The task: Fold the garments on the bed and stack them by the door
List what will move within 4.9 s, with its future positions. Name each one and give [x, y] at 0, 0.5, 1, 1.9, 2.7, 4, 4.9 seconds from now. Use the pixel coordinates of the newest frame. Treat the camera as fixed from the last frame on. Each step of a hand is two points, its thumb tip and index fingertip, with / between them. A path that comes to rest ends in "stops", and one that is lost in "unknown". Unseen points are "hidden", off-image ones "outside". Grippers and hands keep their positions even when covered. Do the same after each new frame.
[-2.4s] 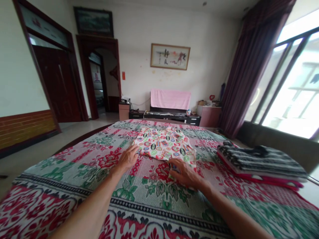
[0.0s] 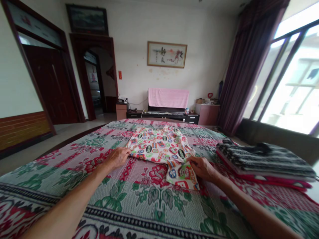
left hand: [127, 153]/[129, 156] [123, 160]/[125, 162] [129, 142]/[127, 142] [125, 146]/[129, 146] [131, 145]/[132, 145] [127, 148]/[130, 148] [126, 141]/[130, 141]
right hand: [191, 163]/[186, 164] [195, 167]/[192, 172] [187, 144]/[187, 147] [191, 150]/[194, 155] [193, 149]/[192, 152] [179, 154]/[177, 155] [179, 154]/[177, 155]

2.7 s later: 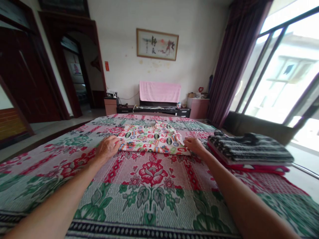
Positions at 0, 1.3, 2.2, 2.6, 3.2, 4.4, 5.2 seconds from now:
left hand: [119, 142]/[120, 142] [115, 146]/[118, 146] [114, 138]/[119, 138] [116, 140]/[120, 139] [128, 140]/[130, 141] [140, 151]/[141, 144] [140, 151]/[141, 144]
right hand: [185, 142]/[184, 146] [171, 148]/[169, 149] [171, 148]/[169, 149] [171, 148]/[169, 149] [172, 148]/[169, 149] [151, 148]/[149, 146] [151, 150]/[153, 145]

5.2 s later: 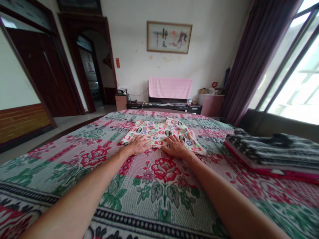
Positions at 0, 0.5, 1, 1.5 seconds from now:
left hand: [151, 146]/[152, 140] [150, 146]/[151, 139] [137, 147]/[137, 148] [128, 143]/[131, 144]
right hand: [162, 146]/[164, 141] [162, 146]/[164, 141] [189, 153]/[185, 151] [197, 152]/[189, 151]

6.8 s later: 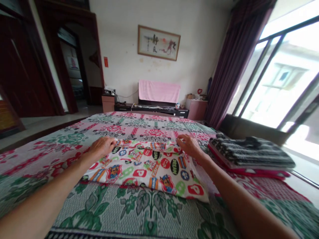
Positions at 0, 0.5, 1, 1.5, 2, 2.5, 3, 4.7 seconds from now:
left hand: [113, 145]/[114, 146] [113, 145]/[113, 147] [113, 145]/[113, 146] [113, 145]/[113, 146] [110, 144]/[115, 141] [107, 144]/[114, 135] [107, 138]/[111, 136] [108, 144]/[112, 140]
right hand: [178, 140]/[177, 141] [173, 149]/[171, 148] [176, 148]/[173, 148] [179, 154]/[176, 155] [168, 150]/[164, 147] [166, 153]/[163, 154] [177, 148]/[174, 149] [159, 154]/[156, 154]

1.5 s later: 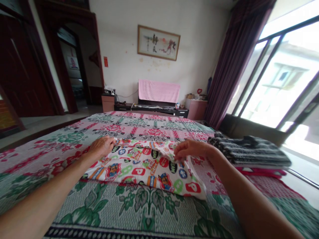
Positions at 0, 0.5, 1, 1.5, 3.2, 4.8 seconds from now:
left hand: [112, 144]/[113, 145] [110, 143]/[115, 140] [106, 143]/[113, 135] [106, 137]/[110, 136] [107, 143]/[112, 140] [117, 145]/[118, 140]
right hand: [177, 153]/[175, 155] [167, 149]/[163, 147] [165, 152]/[161, 153] [176, 148]/[172, 148] [158, 153]/[155, 153] [166, 161]/[164, 162]

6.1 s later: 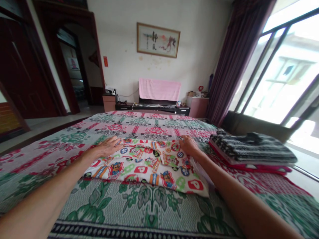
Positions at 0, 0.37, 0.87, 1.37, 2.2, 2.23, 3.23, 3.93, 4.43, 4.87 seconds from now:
white cartoon-print T-shirt: [146, 163] [146, 161] [146, 161] [145, 163] [150, 159] [151, 159] [146, 161] [159, 162] [158, 164] [160, 165]
left hand: [122, 146]/[119, 139] [122, 146]/[119, 139] [122, 146]/[119, 139] [113, 137]/[113, 135] [102, 160]/[95, 163] [102, 160]/[96, 162] [121, 150]/[121, 150] [141, 149]/[140, 152] [144, 158]/[144, 153] [141, 157]/[143, 154]
right hand: [180, 140]/[179, 139] [181, 141]/[181, 144] [184, 139]/[181, 136] [174, 146]/[173, 145] [124, 142]/[118, 140] [121, 142]/[116, 141] unknown

